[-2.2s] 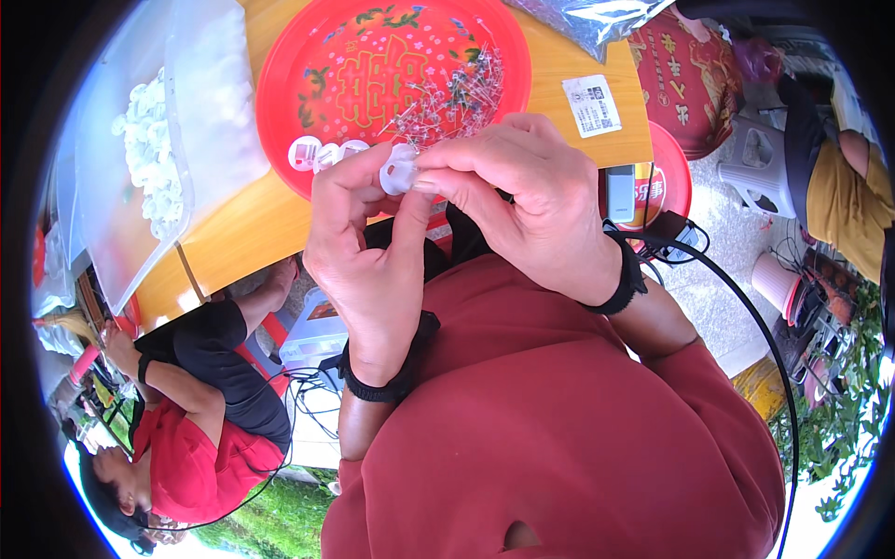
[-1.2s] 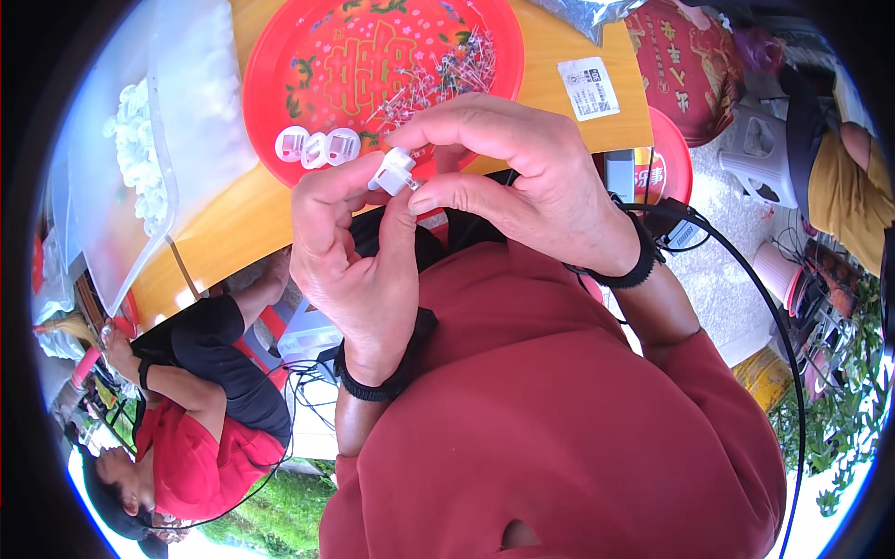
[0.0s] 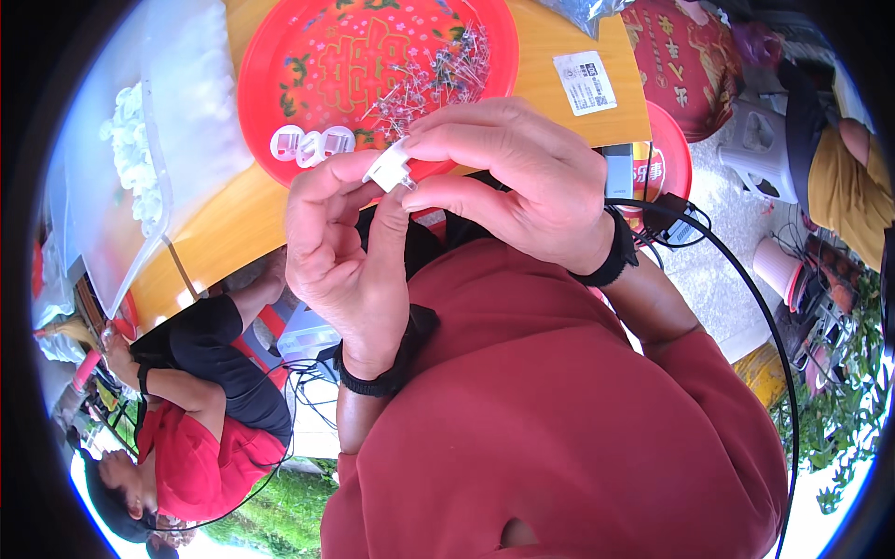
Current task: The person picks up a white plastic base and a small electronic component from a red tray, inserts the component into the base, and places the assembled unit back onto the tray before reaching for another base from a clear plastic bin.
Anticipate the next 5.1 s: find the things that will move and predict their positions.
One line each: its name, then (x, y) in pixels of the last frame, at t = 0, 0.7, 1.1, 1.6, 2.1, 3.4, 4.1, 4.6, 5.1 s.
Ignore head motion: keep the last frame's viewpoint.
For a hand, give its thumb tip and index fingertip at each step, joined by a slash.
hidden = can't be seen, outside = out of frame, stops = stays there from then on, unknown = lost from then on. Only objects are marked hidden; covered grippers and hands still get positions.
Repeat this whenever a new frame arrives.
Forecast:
white plastic base: (389, 168) (391, 162) (387, 160) (403, 158) (425, 150) (422, 173) (422, 181) (415, 185) (400, 171)
small LED with wire leads: (408, 183) (410, 159) (406, 158) hidden hidden (441, 190) (438, 196) (429, 199) (417, 188)
left hand: (400, 191)/(362, 158) (399, 180)/(370, 155) (402, 177)/(364, 157) (400, 181)/(390, 163) (418, 174)/(405, 151) (422, 194)/(398, 152) (408, 205)/(384, 163) (413, 197)/(389, 170) (401, 192)/(370, 158)
right hand: (419, 197)/(421, 148) (429, 178)/(431, 163) (430, 174)/(428, 159) (432, 188)/(437, 166) (446, 168)/(454, 149) (457, 197)/(444, 146) (450, 206)/(441, 149) (438, 214)/(430, 152) (432, 206)/(425, 125)

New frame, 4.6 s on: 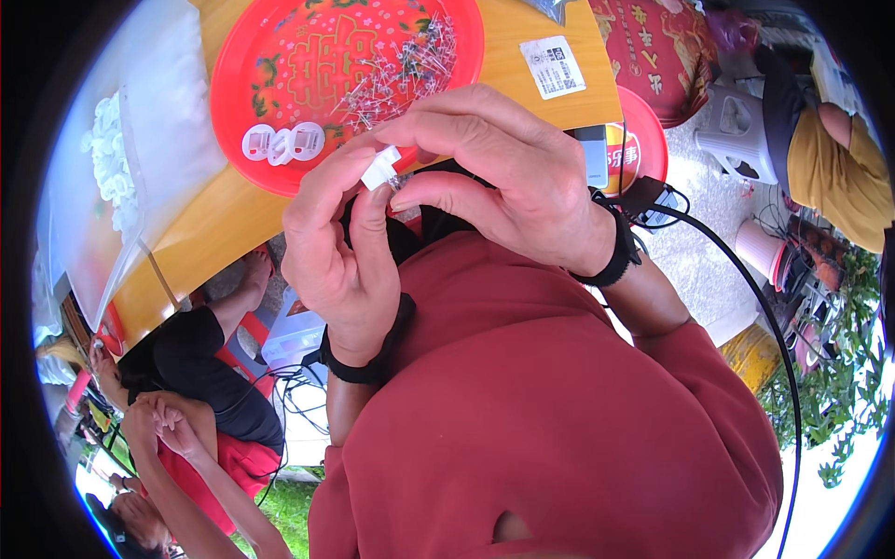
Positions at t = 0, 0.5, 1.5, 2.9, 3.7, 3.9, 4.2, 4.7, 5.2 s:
white plastic base: (306, 140) (306, 140) (318, 140) (349, 136) (335, 145) (331, 136) (336, 128) (329, 122) (350, 122)
small LED with wire leads: hidden hidden hidden hidden (339, 110) (343, 102) stops
left hand: (380, 183)/(354, 155) (368, 179)/(335, 147) (316, 143)/(304, 129) (333, 117)/(339, 115) (323, 132)/(330, 117) (322, 139)/(317, 111) (318, 141)/(317, 113) (302, 133)/(305, 111) (328, 127)/(331, 103)
right hand: (406, 197)/(393, 133) (399, 191)/(389, 108) (371, 82)/(382, 80) (370, 105)/(358, 90) (362, 105)/(359, 90) (368, 96)/(373, 82) (372, 96)/(380, 89) (368, 104)/(372, 95) (360, 104)/(366, 95)

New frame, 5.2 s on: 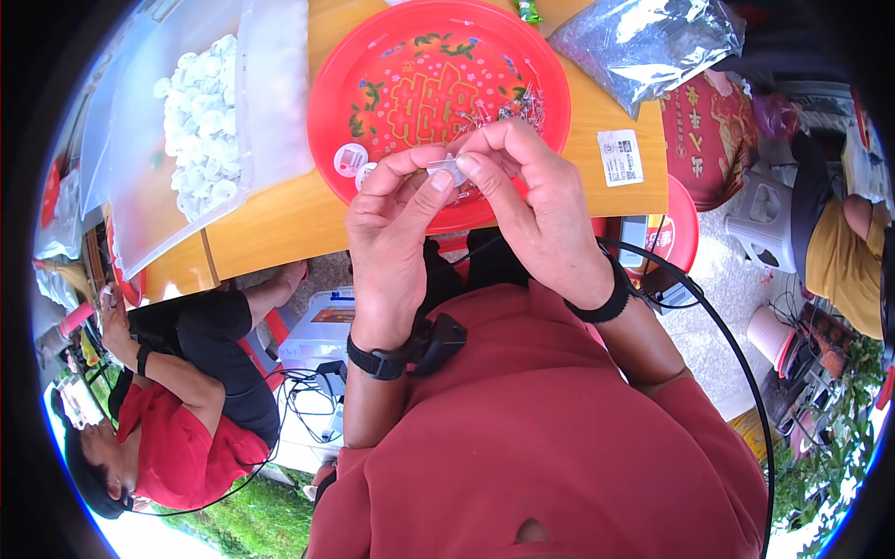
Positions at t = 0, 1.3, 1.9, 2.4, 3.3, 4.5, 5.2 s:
white plastic base: (446, 172) (436, 169) (457, 176) (443, 167) (439, 169) (422, 171) (430, 171)
small LED with wire leads: (456, 158) (472, 161) (479, 157) (472, 165) (463, 167) (448, 174) (449, 175)
left hand: (431, 174)/(435, 151) (418, 176)/(420, 155) (447, 183)/(438, 147) (438, 182)/(422, 142) (445, 187)/(420, 152) (438, 190)/(405, 162) (435, 188)/(418, 163)
right hand: (466, 163)/(471, 155) (493, 168)/(497, 158) (492, 165)/(493, 157) (495, 171)/(494, 160) (480, 171)/(488, 161) (457, 187)/(470, 177) (463, 189)/(472, 186)

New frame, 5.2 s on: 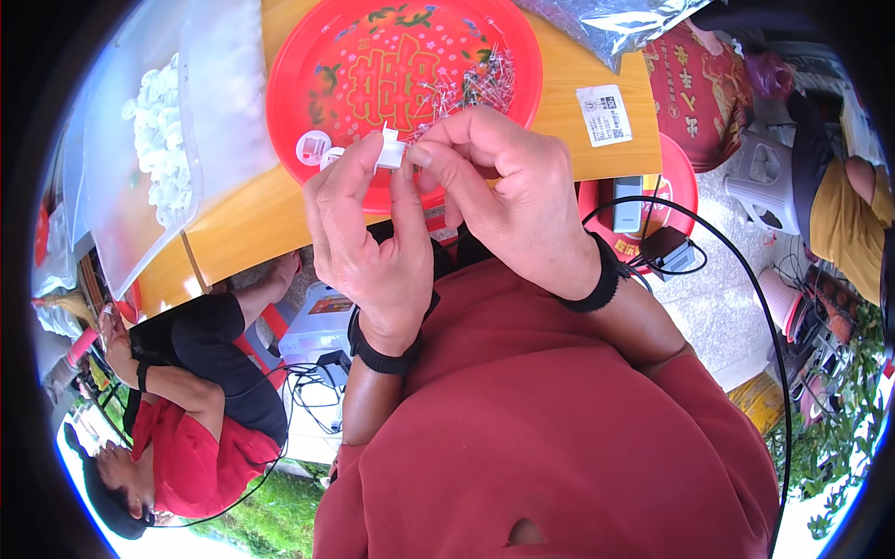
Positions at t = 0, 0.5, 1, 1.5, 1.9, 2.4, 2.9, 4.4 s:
white plastic base: (390, 150) (398, 151) (400, 155) (397, 160) (401, 150) (408, 159) (415, 151) (474, 83)
small LED with wire leads: (410, 151) (416, 160) (416, 166) (417, 160) (421, 159) (426, 157) (431, 155) hidden
left hand: (400, 167)/(373, 142) (400, 172)/(379, 142) (403, 176)/(377, 145) (401, 177)/(379, 160) (400, 179)/(400, 157) (404, 178)/(392, 149) (420, 170)/(399, 140) (184, 542)/(177, 545)
right hand: (427, 164)/(436, 159) (428, 164)/(430, 117) (424, 175)/(426, 133) (438, 145)/(435, 126) (428, 161)/(427, 174) (432, 163)/(431, 171) (444, 156)/(444, 162) (483, 94)/(467, 80)

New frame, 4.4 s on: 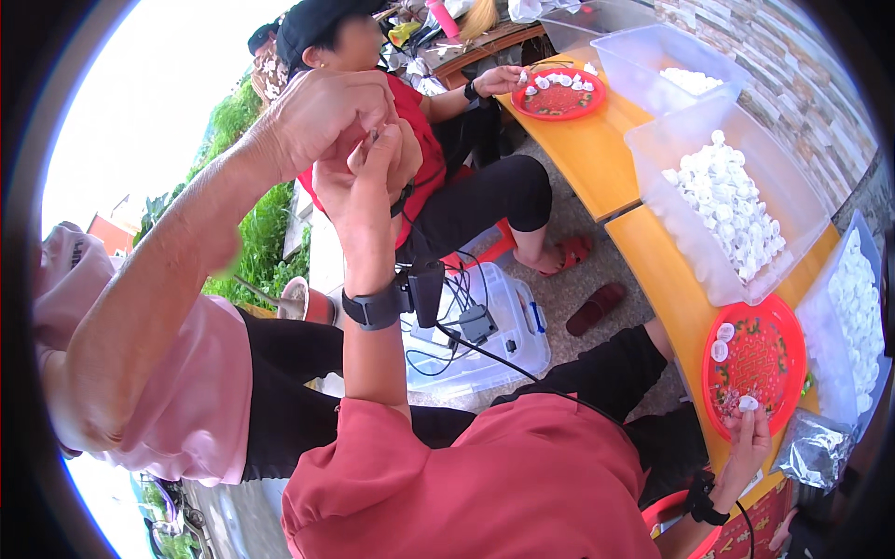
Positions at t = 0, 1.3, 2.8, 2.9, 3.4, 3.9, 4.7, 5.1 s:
white plastic base: (748, 404) (737, 397) (745, 383) stops
white plastic base: hidden (696, 330) (707, 349) (708, 350) (712, 358) stops
left hand: (391, 131)/(370, 111) (694, 354)/(703, 316) (700, 333)/(707, 330) (699, 335)/(707, 331) (699, 363)/(704, 351) (697, 353)/(696, 351) (702, 355)/(701, 349) (703, 356)/(704, 345)
right hand: (749, 413)/(752, 401) (735, 400)/(746, 396) (708, 365)/(700, 364) (709, 366)/(702, 365) (723, 372)/(720, 375) stops

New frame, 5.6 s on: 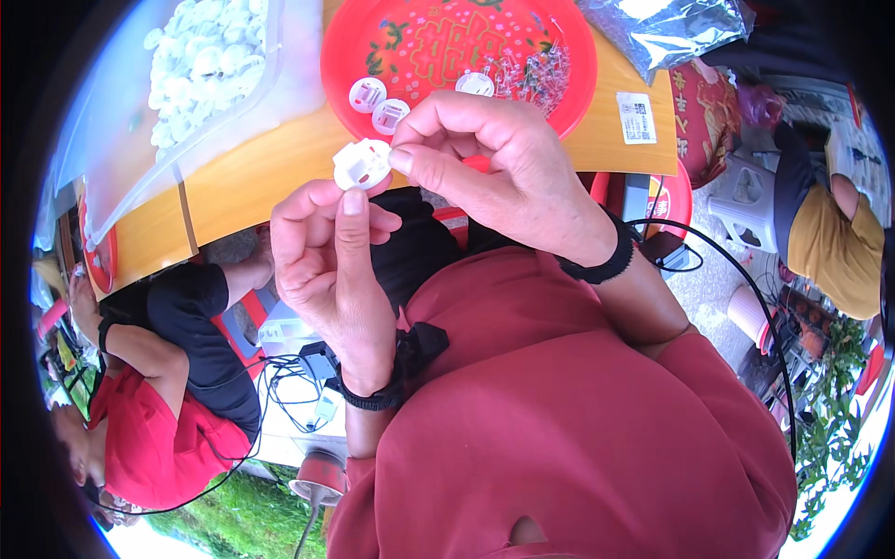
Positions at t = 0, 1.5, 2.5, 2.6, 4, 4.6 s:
white plastic base: (362, 165) (370, 163) (369, 163) (369, 163) (369, 161) (293, 207)
left hand: (352, 193)/(336, 183) (352, 191)/(351, 179) (361, 193)/(344, 184) (361, 194)/(344, 185) (360, 188)/(347, 177) (292, 231)/(295, 218)
right hand: (404, 163)/(404, 155) (407, 168)/(404, 164) (403, 161)/(400, 160) (403, 162)/(400, 160) (404, 160)/(401, 160) (318, 206)/(325, 203)

